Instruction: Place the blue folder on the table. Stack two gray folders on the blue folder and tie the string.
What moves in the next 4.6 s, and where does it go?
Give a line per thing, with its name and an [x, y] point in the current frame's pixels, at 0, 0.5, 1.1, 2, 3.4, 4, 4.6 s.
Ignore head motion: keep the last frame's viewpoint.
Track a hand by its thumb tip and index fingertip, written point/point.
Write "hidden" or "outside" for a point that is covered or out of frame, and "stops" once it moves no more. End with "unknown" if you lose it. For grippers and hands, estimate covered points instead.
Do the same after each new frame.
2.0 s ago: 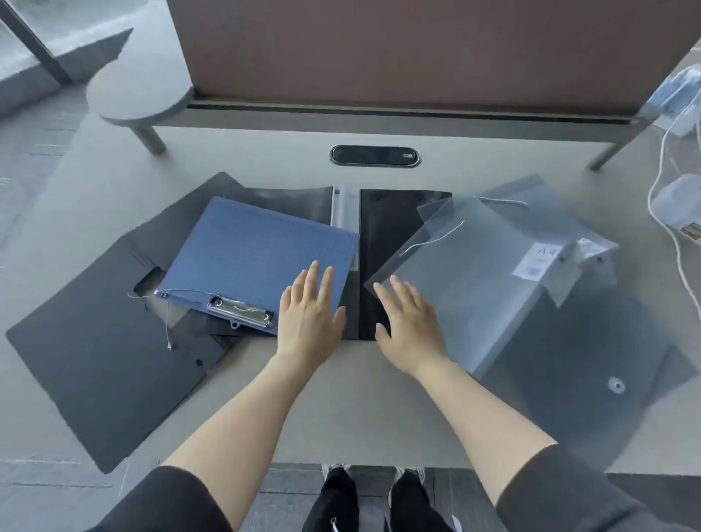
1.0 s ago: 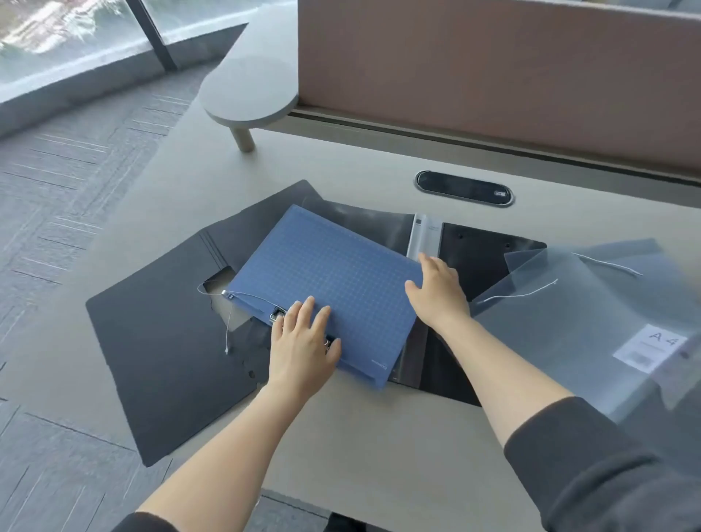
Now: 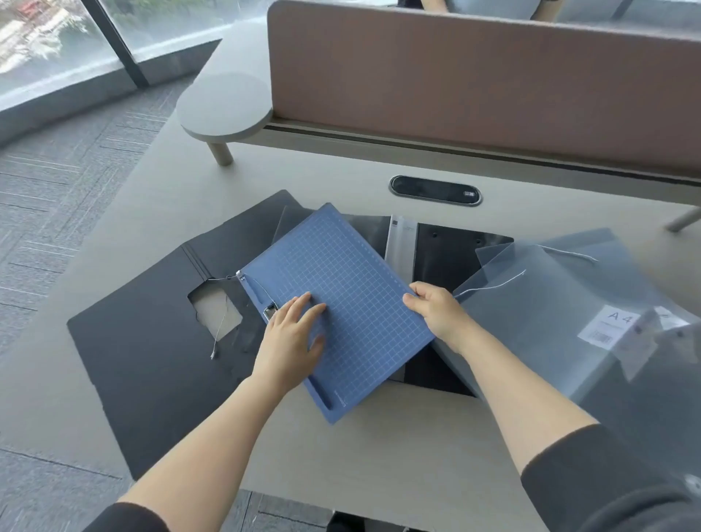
blue clipboard folder: [337, 309] [384, 326] [378, 327] [396, 244] stops
translucent gray string-tie folder: [570, 346] [570, 346] [570, 346] [556, 359] [617, 337] [626, 319] [473, 274]
left hand: [321, 336]/[319, 306] [374, 338]/[378, 311] [377, 347]/[381, 319] [501, 356]/[505, 330] [628, 370]/[606, 339] [579, 292]/[589, 287] [412, 233]/[429, 219]
right hand: [402, 296]/[407, 313] [443, 371]/[443, 373] [436, 377]/[442, 387] [605, 348]/[592, 341] outside outside [553, 269]/[547, 260]

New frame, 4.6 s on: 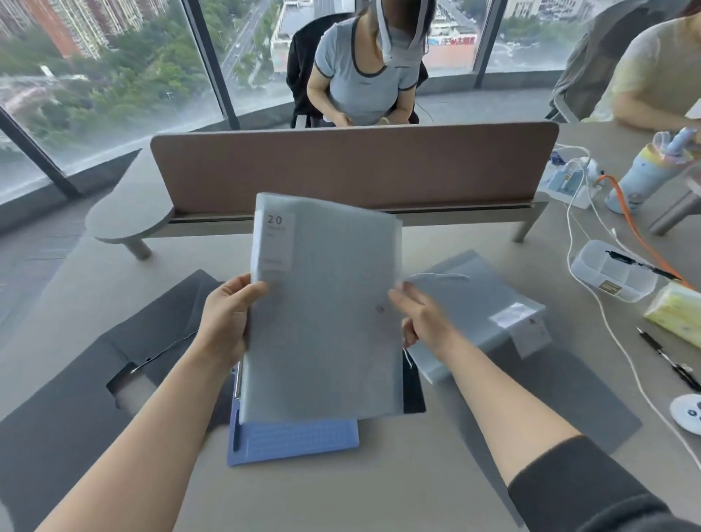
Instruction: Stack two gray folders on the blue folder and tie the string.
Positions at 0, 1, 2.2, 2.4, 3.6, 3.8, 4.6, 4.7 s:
translucent gray string-tie folder: [323, 309] [286, 378] [288, 375] stops
left hand: [268, 288]/[277, 275] [243, 365]/[237, 350] [318, 398]/[316, 348] [318, 397]/[314, 347] [321, 392]/[315, 349] [357, 372]/[351, 338] [463, 373]/[445, 339] [464, 375]/[447, 341]
right hand: [392, 292]/[387, 287] [356, 376]/[360, 384] [319, 361]/[320, 372] [338, 378]/[338, 391] [366, 340]/[365, 347] [400, 334]/[397, 326] [545, 334]/[556, 312] [547, 333]/[559, 311]

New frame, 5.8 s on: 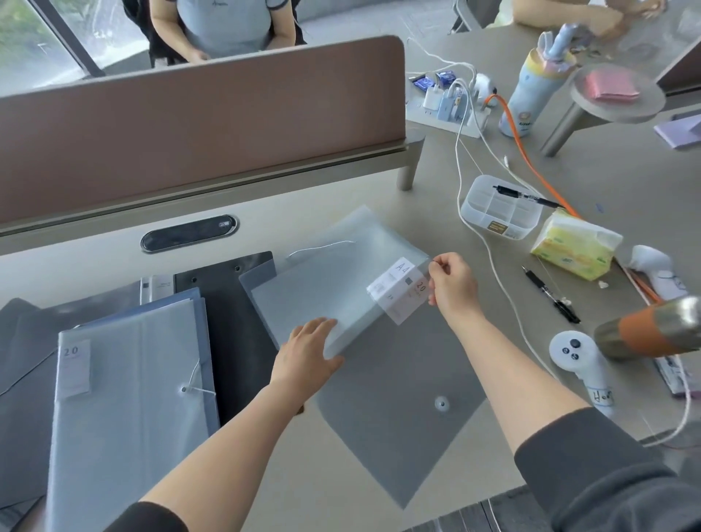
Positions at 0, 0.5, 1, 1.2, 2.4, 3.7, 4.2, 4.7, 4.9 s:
translucent gray string-tie folder: [372, 318] [357, 313] [285, 260] [249, 246] [304, 371] [312, 369] stops
left hand: [340, 353]/[334, 316] [333, 314]/[333, 298] [238, 260]/[237, 264] [174, 248]/[184, 240] [247, 361]/[236, 365] [314, 388]/[320, 338] stops
right hand: [437, 266]/[431, 269] [399, 235]/[395, 241] [365, 209]/[358, 186] [359, 207]/[357, 183] [368, 376]/[377, 377] [339, 349]/[341, 358] [374, 381]/[379, 388] [358, 334]/[362, 345] [355, 333]/[362, 339]

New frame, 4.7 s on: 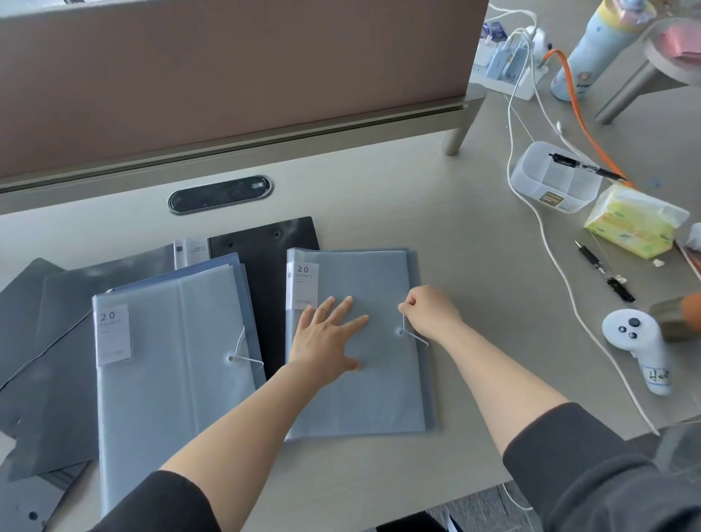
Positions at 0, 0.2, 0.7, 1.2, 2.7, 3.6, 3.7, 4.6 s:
translucent gray string-tie folder: [175, 378] [175, 378] [175, 378] [175, 378] [99, 510] [155, 458] [183, 447] [378, 405]
translucent gray string-tie folder: [356, 342] [356, 341] [355, 343] [359, 348] [167, 388] [225, 357] [250, 350] [434, 326]
left hand: [362, 359]/[366, 310] [363, 358]/[366, 309] [295, 328]/[286, 313] [297, 313]/[294, 330] [102, 369]/[101, 387] [159, 325]/[170, 340] [185, 316]/[194, 337] [374, 288]/[366, 308]
right hand: [405, 306]/[412, 317] [404, 305]/[412, 311] [438, 317]/[431, 323] [424, 316]/[429, 315] [255, 331]/[250, 337] [305, 306]/[295, 305] [329, 304]/[318, 303] [485, 291]/[471, 284]

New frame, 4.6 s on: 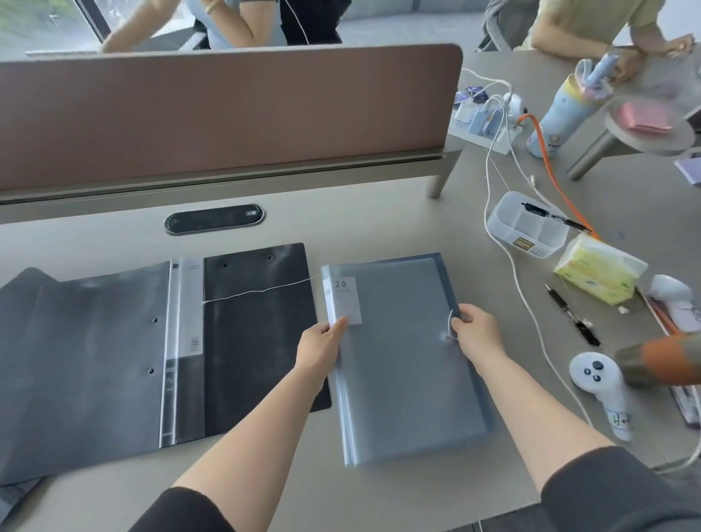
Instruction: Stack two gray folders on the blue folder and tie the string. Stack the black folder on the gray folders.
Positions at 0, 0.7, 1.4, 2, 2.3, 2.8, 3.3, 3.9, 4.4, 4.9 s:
black folder with gray spine: [188, 351] [188, 351] [188, 351] [188, 351] [184, 351] [176, 354] [174, 355] [156, 356] [95, 337] [46, 291]
left hand: [349, 316]/[342, 335] [348, 316]/[331, 335] [297, 329]/[294, 319] [188, 388]/[167, 361] [186, 391]/[163, 361] [175, 390]/[147, 361] [170, 388]/[142, 360] [145, 383]/[131, 369] [81, 335]/[68, 321] outside/[30, 315]
right hand: [457, 326]/[444, 319] [454, 324]/[446, 324] [410, 300]/[406, 288] [301, 353]/[310, 348] [309, 350]/[322, 338] [304, 346]/[316, 342] [307, 343]/[305, 343] [287, 317]/[283, 313] [231, 279]/[212, 276] [160, 241]/[130, 234]

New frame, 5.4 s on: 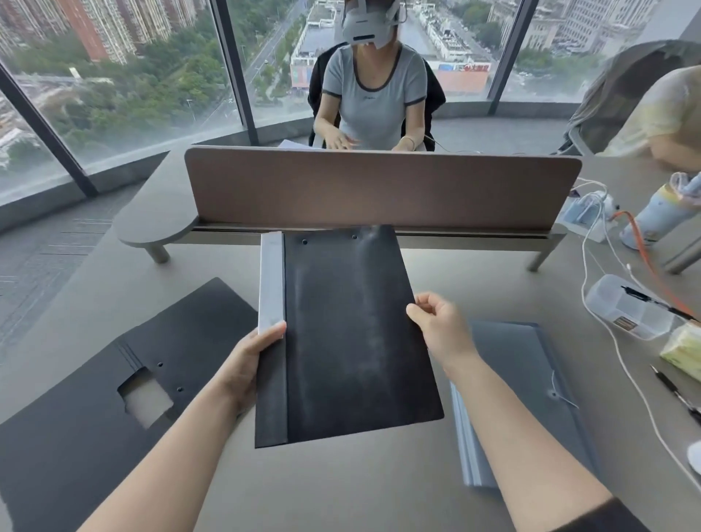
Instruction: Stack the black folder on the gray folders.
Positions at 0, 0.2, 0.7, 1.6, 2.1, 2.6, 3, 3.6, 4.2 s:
black folder with gray spine: [345, 335] [356, 363] [354, 393] [402, 368] [515, 390] [519, 405] [523, 404] [445, 396] [397, 392]
left hand: [290, 328]/[303, 330] [313, 354]/[316, 352] [321, 384]/[313, 385] [348, 356]/[346, 369] [460, 375]/[464, 385] [469, 389]/[462, 391] [471, 387]/[456, 386] [393, 385]/[381, 388] [339, 377]/[329, 380]
right hand: [411, 307]/[406, 312] [416, 338]/[416, 343] [410, 390]/[413, 374] [462, 360]/[455, 343] [565, 385]/[558, 374] [566, 400]/[561, 394] [571, 398]/[568, 397] [495, 389]/[491, 390] [446, 376]/[459, 370]

